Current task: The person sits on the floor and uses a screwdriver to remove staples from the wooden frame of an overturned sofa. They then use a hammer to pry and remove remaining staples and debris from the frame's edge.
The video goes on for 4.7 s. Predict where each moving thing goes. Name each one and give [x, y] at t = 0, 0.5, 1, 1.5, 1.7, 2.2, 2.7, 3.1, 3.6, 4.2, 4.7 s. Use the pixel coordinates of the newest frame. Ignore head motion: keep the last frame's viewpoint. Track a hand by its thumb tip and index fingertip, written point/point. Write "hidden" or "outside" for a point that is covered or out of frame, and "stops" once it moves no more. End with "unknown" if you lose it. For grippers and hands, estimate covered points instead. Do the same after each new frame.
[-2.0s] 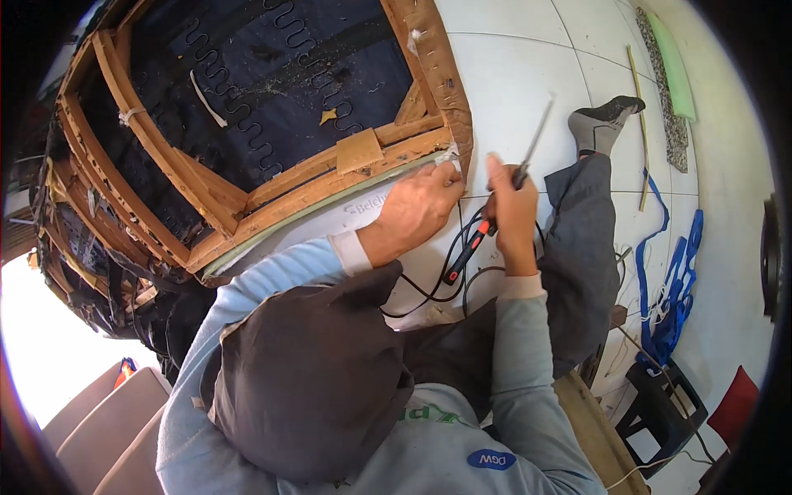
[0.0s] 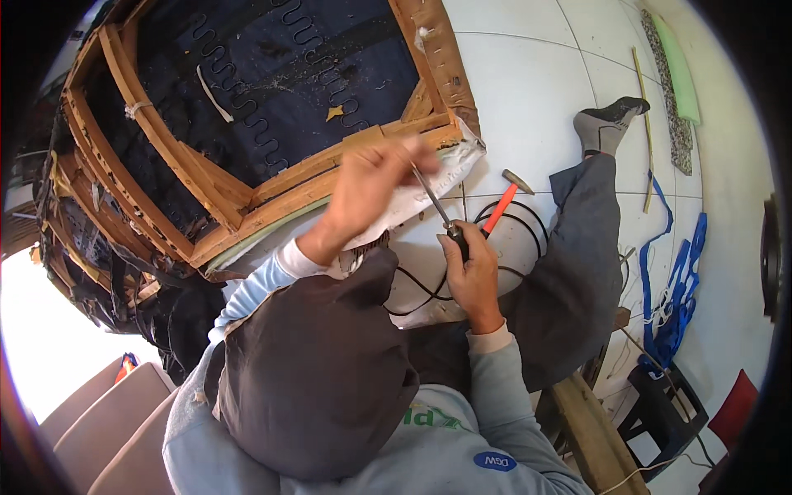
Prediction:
black-handled screwdriver: [445, 220] [467, 213] [475, 204] [461, 204] [458, 206] [461, 201] [455, 204] [453, 189] [448, 205] [453, 201] [448, 208]
left hand: [413, 141]/[426, 147] [437, 153]/[441, 131] [452, 159]/[436, 124] [453, 159]/[436, 127] [455, 159]/[436, 125] [454, 155]/[417, 132] [455, 154]/[419, 133] [455, 154]/[425, 130] [457, 161]/[423, 132] [456, 153]/[423, 127] [454, 166]/[424, 129]
right hand: [444, 238]/[452, 227] [463, 226]/[478, 216] [469, 214]/[482, 199] [467, 211]/[459, 204] [462, 218]/[460, 214] [451, 204]/[452, 213] [450, 199]/[442, 214] [453, 189]/[435, 212] [447, 210]/[437, 234] [453, 199]/[444, 223] [444, 212]/[440, 226]

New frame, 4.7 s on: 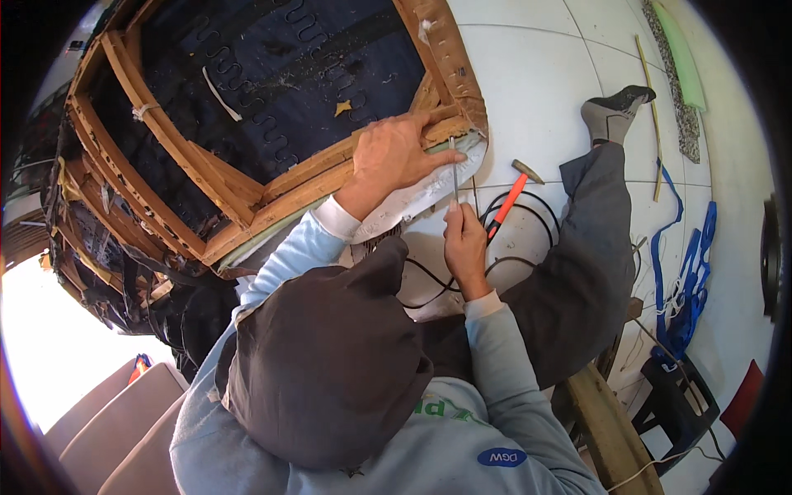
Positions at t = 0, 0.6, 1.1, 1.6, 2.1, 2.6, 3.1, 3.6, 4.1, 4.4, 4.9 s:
black-handled screwdriver: [457, 198] [455, 188] [454, 200] [478, 211] [425, 229] stops
orange-handled hammer: [506, 205] [506, 205] [506, 205] [506, 205] [507, 210] [488, 215] [502, 230] [494, 209] [487, 215] [464, 187] [463, 195]
left hand: [461, 157]/[430, 122] [463, 147]/[431, 120] [461, 149]/[436, 118] [444, 144]/[446, 131] [464, 134]/[448, 117] [447, 162]/[423, 117] [442, 170]/[421, 125] [439, 171]/[423, 123] [436, 171]/[422, 124] [434, 171]/[422, 125] [433, 145]/[424, 123]
right hand: [453, 203]/[449, 218] [452, 194]/[449, 208] [453, 208]/[454, 223] [467, 212]/[467, 219] [497, 210]/[521, 206] [476, 210]/[489, 194] [472, 211]/[475, 209] [478, 209]/[480, 209] [470, 208]/[472, 212] [465, 201]/[469, 201] [462, 204]/[464, 209]

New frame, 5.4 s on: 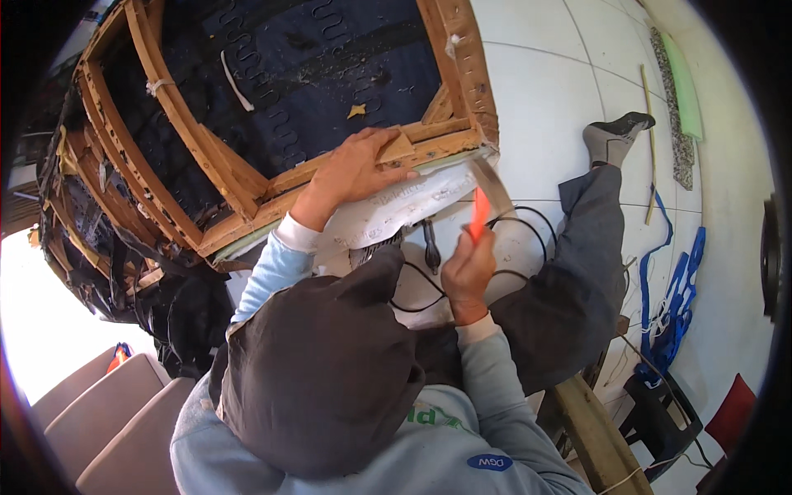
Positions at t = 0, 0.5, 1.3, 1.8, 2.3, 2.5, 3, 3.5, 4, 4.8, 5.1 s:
orange-handled hammer: [479, 220] [467, 205] [436, 207] [426, 205] [409, 212] [405, 232] [377, 220] [351, 224] [371, 216] [354, 221] [308, 244]
left hand: [412, 173]/[395, 128] [416, 159]/[396, 128] [382, 177]/[361, 138] [352, 192]/[332, 147] [339, 199]/[310, 155] [342, 231]/[299, 184] [340, 243]/[289, 208] [323, 247]/[255, 230] [322, 240]/[263, 214] [311, 249]/[266, 219] [313, 259]/[258, 236]
right hand: [456, 223]/[461, 223] [457, 223]/[457, 228] [431, 222]/[439, 220] [421, 224]/[429, 224] [407, 231]/[418, 231] [404, 238]/[411, 231] [380, 232]/[390, 229] [361, 242]/[369, 236] [367, 231]/[380, 232] [354, 239]/[367, 236] [313, 251]/[321, 241]

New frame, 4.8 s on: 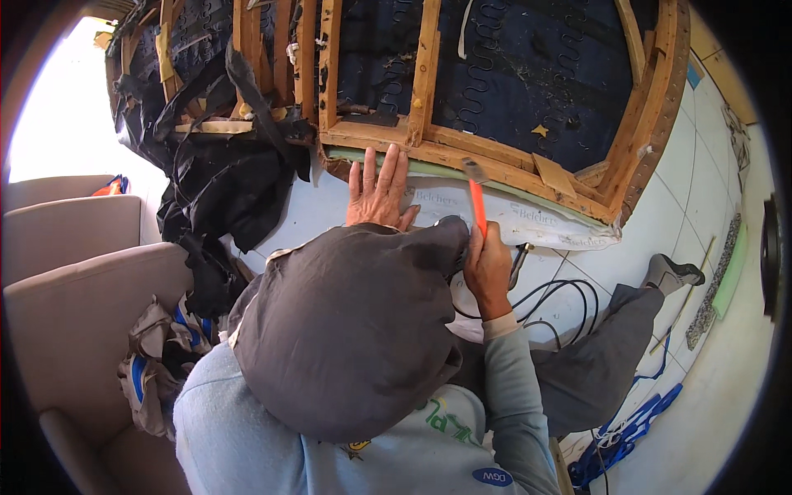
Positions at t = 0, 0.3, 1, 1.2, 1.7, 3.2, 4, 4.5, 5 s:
orange-handled hammer: [479, 213] [430, 204] [419, 204] [444, 194] [516, 223] [605, 261] [614, 270] [618, 271] [599, 308]
left hand: [416, 209]/[402, 155] [409, 218]/[381, 164] [401, 230]/[380, 177] [397, 208]/[360, 158] [442, 189]/[379, 144] [528, 249]/[553, 199] [574, 252]/[600, 217] [560, 251]/[598, 218] [553, 270]/[587, 237]
right hand: [470, 227]/[479, 232] [433, 213]/[445, 210] [423, 213]/[438, 211] [444, 208]/[455, 210] [504, 232]/[502, 238] [580, 262]/[563, 262] [588, 266]/[574, 262] [592, 271]/[577, 266] [582, 297]/[568, 294]

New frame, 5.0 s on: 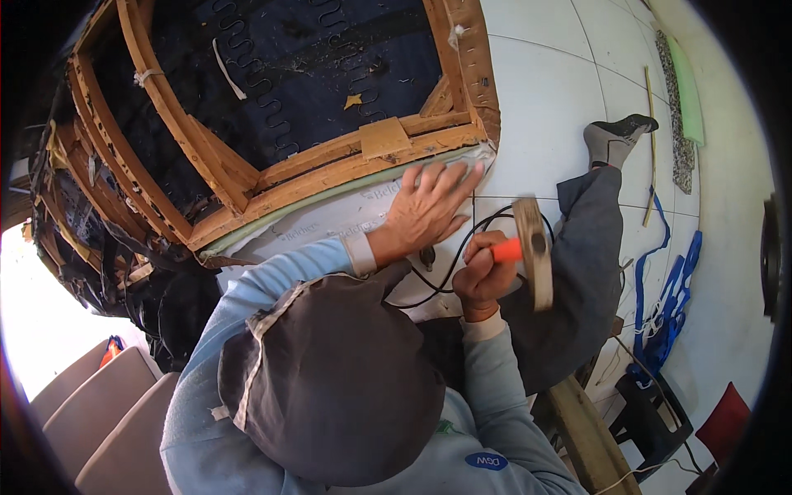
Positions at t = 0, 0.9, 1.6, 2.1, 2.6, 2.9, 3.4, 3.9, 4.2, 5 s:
black-handled screwdriver: [427, 256] [427, 256] [427, 256] [424, 252] [469, 243] [584, 205] [547, 166] [542, 168] [544, 170] [546, 158]
orange-handled hammer: [501, 252] [516, 167] [523, 168] [481, 209] stops
left hand: [463, 217]/[473, 165] [465, 148]/[472, 132] [465, 167]/[469, 150] [465, 207]/[472, 150] [467, 215]/[473, 155] [469, 213]/[474, 154] [473, 207]/[480, 155] [471, 208]/[479, 156] stops
right hand: [489, 241]/[474, 244] [479, 162]/[489, 163] [486, 162]/[498, 163] [435, 229]/[455, 213] [482, 257]/[485, 242] [578, 224]/[584, 210] [556, 174]/[560, 160] [548, 177]/[554, 164] [550, 180]/[556, 166] [551, 164]/[558, 157]

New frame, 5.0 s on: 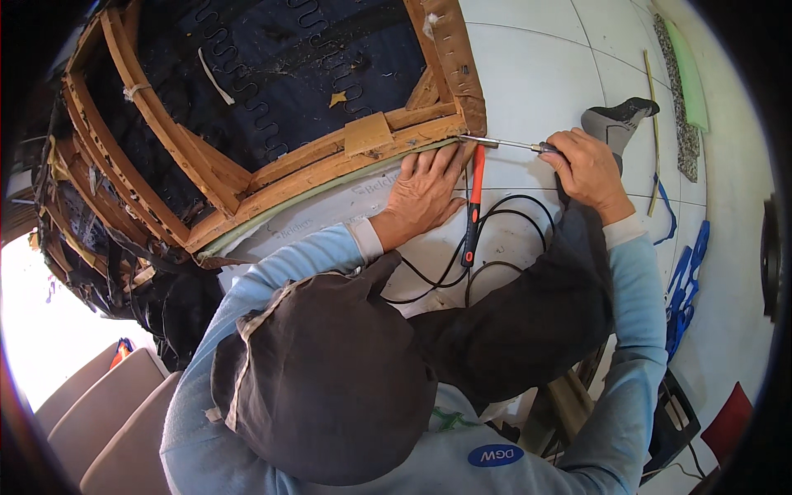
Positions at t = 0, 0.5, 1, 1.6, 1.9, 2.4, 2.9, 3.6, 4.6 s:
black-handled screwdriver: [536, 147] [523, 180] [529, 134] [502, 181] [493, 201] [533, 176] [533, 171] [535, 153] [530, 169]
left hand: [461, 203]/[466, 147] [458, 205]/[463, 151] [469, 195]/[464, 148] [461, 144]/[459, 126] [460, 142]/[461, 130] [454, 142]/[455, 111] [457, 143]/[457, 101] stops
right hand: [545, 154]/[553, 147] [530, 169]/[536, 211] [548, 140]/[517, 156] [511, 190]/[498, 196] [498, 211]/[499, 212] [535, 183]/[549, 178] [538, 179]/[550, 173] [543, 159]/[550, 152] [540, 171]/[539, 172]

